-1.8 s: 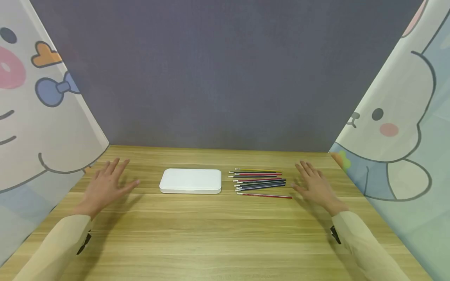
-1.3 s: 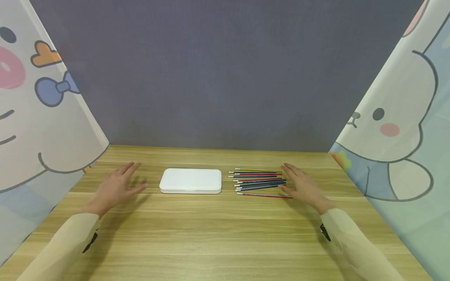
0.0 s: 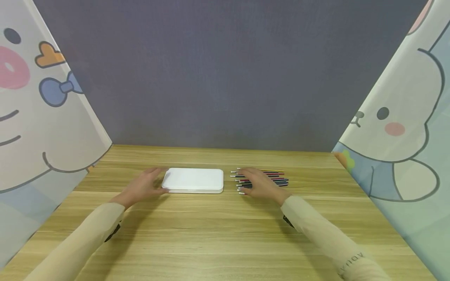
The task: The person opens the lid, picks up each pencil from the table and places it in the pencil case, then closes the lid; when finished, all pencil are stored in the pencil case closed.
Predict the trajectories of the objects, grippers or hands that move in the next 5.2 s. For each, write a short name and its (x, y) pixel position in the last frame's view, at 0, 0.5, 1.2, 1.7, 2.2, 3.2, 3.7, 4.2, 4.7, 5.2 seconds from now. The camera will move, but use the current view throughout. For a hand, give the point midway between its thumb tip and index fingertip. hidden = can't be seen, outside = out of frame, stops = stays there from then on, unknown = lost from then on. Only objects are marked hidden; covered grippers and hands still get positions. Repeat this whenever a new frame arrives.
right hand: (238, 183) (221, 183) (202, 185) (196, 187) (192, 189) stops

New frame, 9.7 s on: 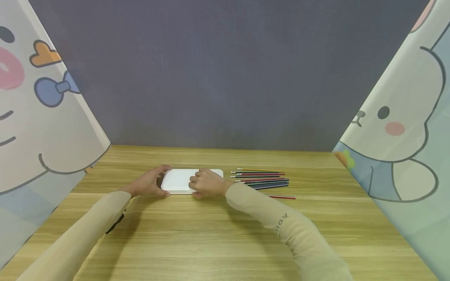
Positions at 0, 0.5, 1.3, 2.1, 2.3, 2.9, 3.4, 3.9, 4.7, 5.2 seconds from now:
white plastic pencil case with hinged lid: (192, 181) (192, 181) (192, 181) (192, 180) (192, 178) (193, 175) (193, 173) stops
right hand: (191, 193) (191, 193) (192, 185) (196, 172) (198, 167) (207, 156) (211, 153) (212, 149) (215, 148) (217, 149)

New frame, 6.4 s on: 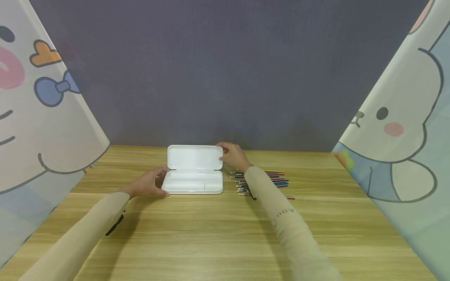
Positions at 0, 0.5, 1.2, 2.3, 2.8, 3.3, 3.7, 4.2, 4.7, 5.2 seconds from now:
red pencil with white eraser: (267, 196) (267, 196) (267, 196) (267, 196) (267, 196) (267, 196) (267, 197) (264, 191) (250, 182) (233, 176)
right hand: (217, 153) (216, 152) (225, 152) (252, 189) (263, 198) (265, 200) (266, 201) (262, 195) (247, 185) (230, 179)

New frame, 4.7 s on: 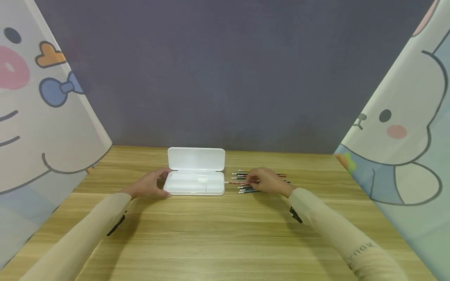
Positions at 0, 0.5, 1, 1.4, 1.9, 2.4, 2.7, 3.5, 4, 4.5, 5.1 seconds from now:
red pencil with white eraser: (252, 183) (235, 177) (218, 178) (208, 176) (200, 173) (197, 177) stops
right hand: (249, 187) (232, 181) (214, 180) (206, 178) (196, 176) (194, 179) (193, 181) (195, 177) (209, 177) (229, 179) (250, 188)

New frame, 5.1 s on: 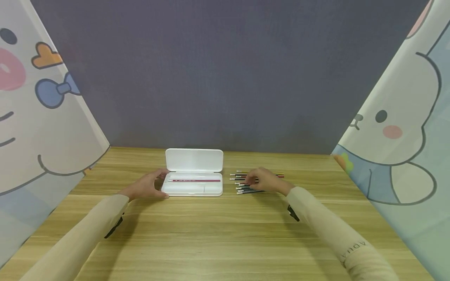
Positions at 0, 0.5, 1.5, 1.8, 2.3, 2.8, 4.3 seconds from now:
dark blue pencil with white eraser: (262, 191) (262, 191) (264, 192) (264, 193) (257, 188) (239, 184) (196, 176)
right hand: (248, 188) (256, 194) (259, 196) (259, 197) (253, 191) (231, 185) (186, 178)

